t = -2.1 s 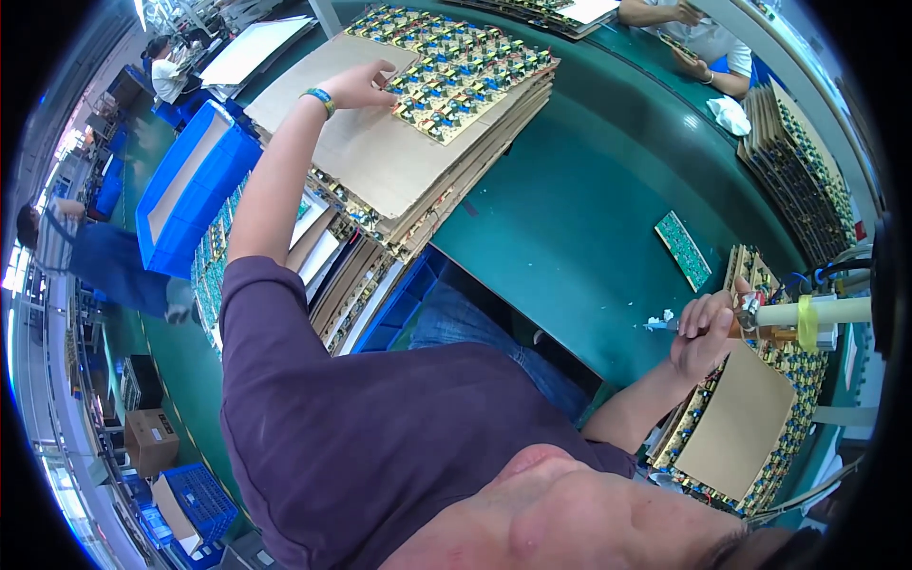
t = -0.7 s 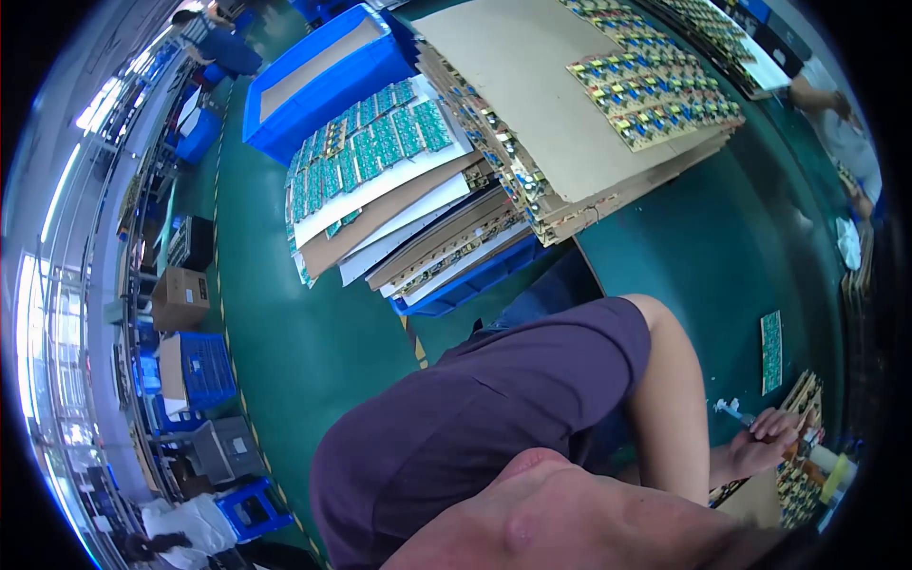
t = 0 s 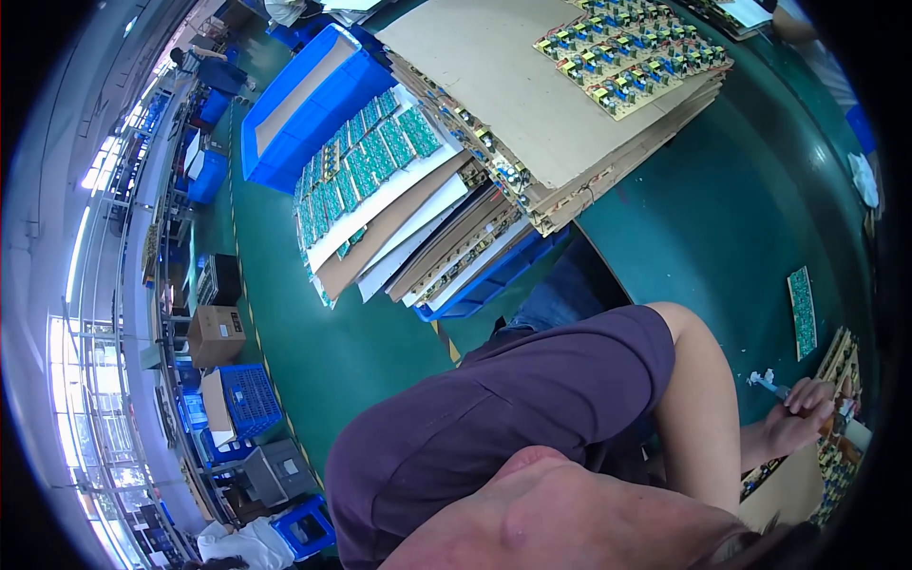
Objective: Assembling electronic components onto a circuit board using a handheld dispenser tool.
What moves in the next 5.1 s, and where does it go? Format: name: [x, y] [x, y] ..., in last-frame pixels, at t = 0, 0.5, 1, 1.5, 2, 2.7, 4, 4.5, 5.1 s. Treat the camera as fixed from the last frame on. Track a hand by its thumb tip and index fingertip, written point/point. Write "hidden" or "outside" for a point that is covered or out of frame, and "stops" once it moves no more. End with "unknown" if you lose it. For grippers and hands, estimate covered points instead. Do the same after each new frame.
gold glue dispenser with blue nozzle: [832, 418] [833, 422] [826, 425] [817, 417] [821, 419] [822, 416] [827, 441] [821, 464] [817, 464]
circuit board strip with components: [802, 312] [802, 312] [802, 312] [802, 312] [802, 312] [802, 312] [802, 312] [802, 312] [783, 320]
right hand: [830, 404]/[844, 375] [830, 405]/[843, 378] [828, 412]/[841, 383] [827, 414]/[834, 388] [828, 415]/[841, 385] [828, 413]/[839, 383] [821, 432]/[832, 401] [821, 442]/[834, 416] [811, 452]/[831, 419]

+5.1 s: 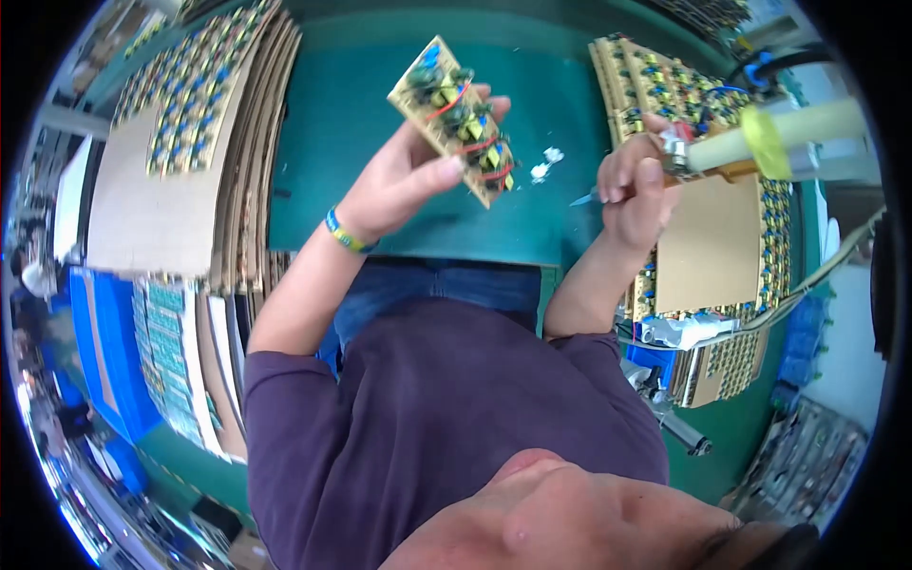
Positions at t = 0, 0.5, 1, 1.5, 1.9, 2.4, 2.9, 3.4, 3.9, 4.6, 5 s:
gold glue dispenser with blue nozzle: [684, 161] [650, 232] [581, 206] [590, 211] [583, 216] [599, 214] [583, 210] [584, 208] [554, 213] [553, 210] [562, 204]
circuit board strip with components: [453, 121] [420, 225] [416, 234] [419, 235] [421, 238] [424, 241] [423, 244] [424, 242] [428, 243] stops
left hand: [469, 160]/[484, 88] [429, 258]/[426, 180] [420, 262]/[421, 192] [422, 263]/[425, 194] unknown
right hand: [657, 163]/[648, 114] [617, 250]/[601, 143] [569, 228]/[549, 111] [563, 194]/[548, 127] [577, 239]/[551, 135] [561, 205]/[562, 118] [548, 192]/[543, 124] [551, 189]/[547, 115] [565, 243]/[523, 117] [558, 240]/[524, 111] [517, 181]/[521, 113]

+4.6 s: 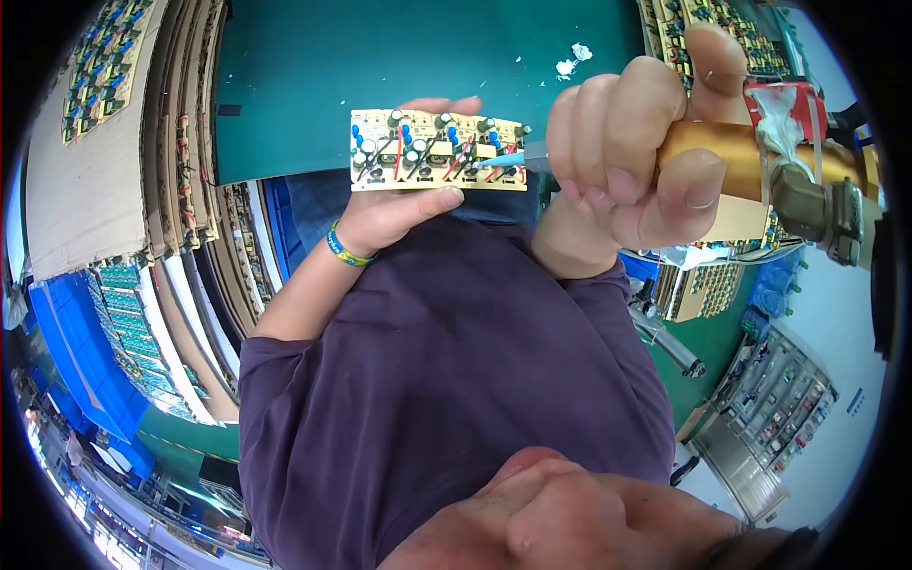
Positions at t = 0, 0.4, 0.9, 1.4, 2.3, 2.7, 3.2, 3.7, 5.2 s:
gold glue dispenser with blue nozzle: [744, 162] [741, 151] [739, 160] [740, 164] [738, 170] [735, 176] [738, 171] [732, 174] [702, 179]
circuit board strip with components: [440, 153] [442, 155] [442, 159] [450, 161] [455, 154] [455, 156] [458, 160] stops
right hand: [737, 203]/[713, 5] [729, 109]/outside [729, 200]/outside [728, 205]/[701, 2] [731, 216]/outside [714, 213]/[685, 5] [730, 217]/outside [723, 210]/outside [738, 269]/outside

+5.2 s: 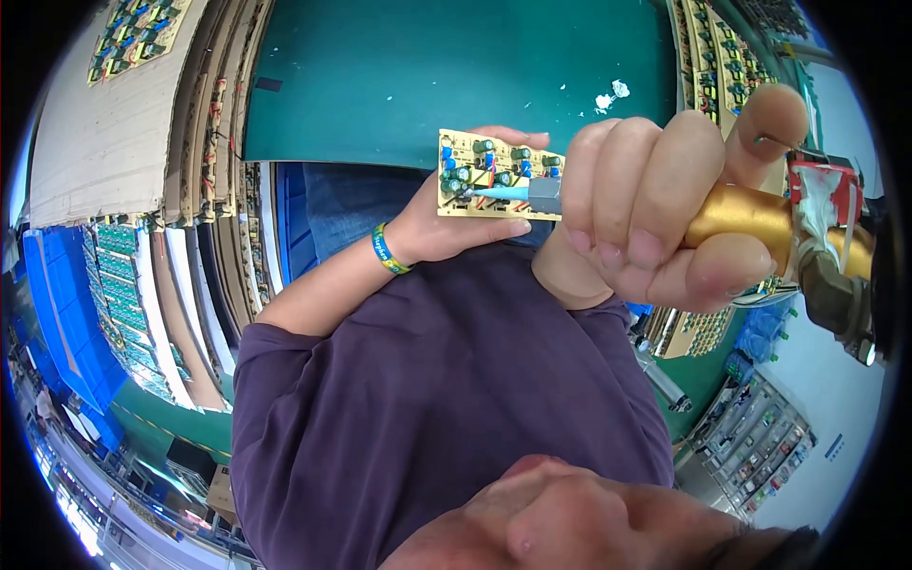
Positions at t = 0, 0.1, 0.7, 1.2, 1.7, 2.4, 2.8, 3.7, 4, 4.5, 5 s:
gold glue dispenser with blue nozzle: [755, 225] [758, 220] [758, 216] [762, 200] [762, 193] [772, 192] stops
circuit board strip with components: [503, 177] [502, 179] [506, 183] [511, 178] [510, 179] [505, 181] hidden hidden [492, 182] [489, 183] [480, 177]
right hand: [771, 298]/[785, 76] [772, 291]/[781, 64] [757, 287]/[773, 71] [778, 267]/[777, 61] [774, 234]/[759, 53] [795, 222]/[755, 43] [770, 229]/[756, 77] [777, 215]/[763, 80] [770, 216]/[754, 92] [784, 221]/[749, 77] [774, 208]/[756, 100]

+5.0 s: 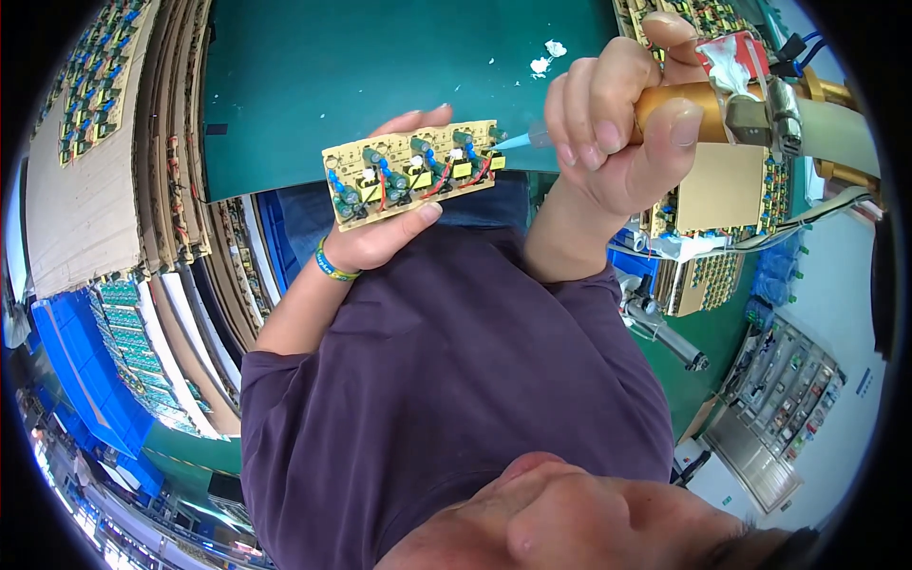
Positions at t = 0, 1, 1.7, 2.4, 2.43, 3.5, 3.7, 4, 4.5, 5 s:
gold glue dispenser with blue nozzle: [710, 114] [718, 71] [724, 47] [667, 2] [668, 4] outside outside [692, 42] [727, 79] [731, 83]
circuit board strip with components: [413, 172] [390, 149] [39, 275] [68, 144] [67, 142] hidden hidden [66, 113] stops
left hand: [436, 204]/[419, 111] [408, 182]/[382, 94] [32, 298]/[31, 259] [56, 145]/[64, 127] [56, 143]/[64, 125] [69, 122]/[58, 119] [62, 128]/[53, 128] unknown
right hand: [718, 129]/[660, 8] [722, 75]/outside [692, 38]/outside outside outside outside outside [662, 27]/outside [700, 61]/[682, 12] [704, 87]/[711, 32]

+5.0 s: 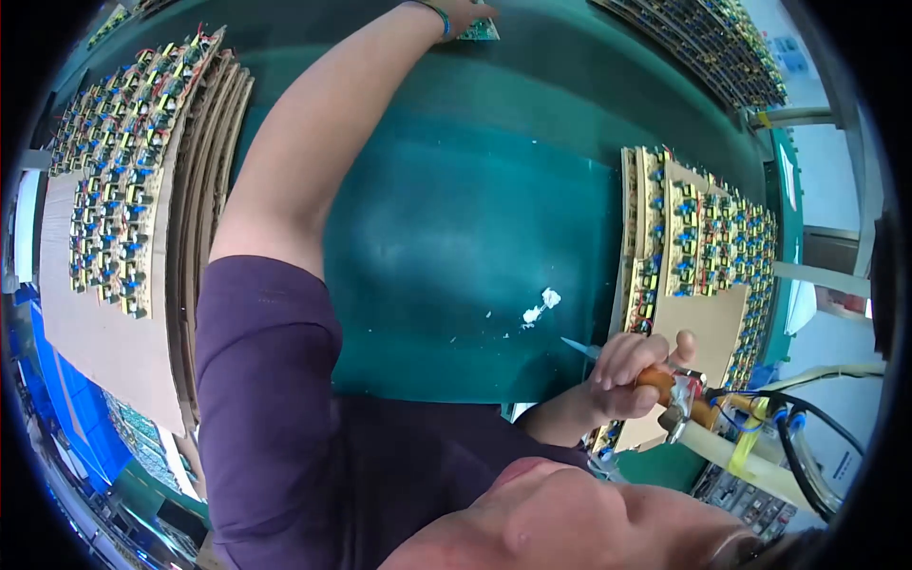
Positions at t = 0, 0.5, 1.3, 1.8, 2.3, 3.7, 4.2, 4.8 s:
gold glue dispenser with blue nozzle: [681, 396] [674, 407] [576, 528] [565, 530] [546, 543] stops
circuit board strip with loose wires: [477, 27] [541, 449] [401, 417] [401, 409] [401, 408] [408, 437] [408, 441] [412, 448]
left hand: [474, 17]/[500, 10] [601, 342]/[602, 220] [398, 428]/[398, 349] [393, 428]/[394, 348] [395, 428]/[394, 347] [412, 439]/[411, 365] [414, 443]/[414, 366] [420, 444]/[421, 374]
right hand: [652, 404]/[693, 327] [651, 413]/[684, 334] [566, 520]/[577, 477] [563, 522]/[567, 492] [549, 549]/[554, 517] [551, 546]/[545, 518] [550, 549]/[548, 516] [551, 553]/[540, 524]

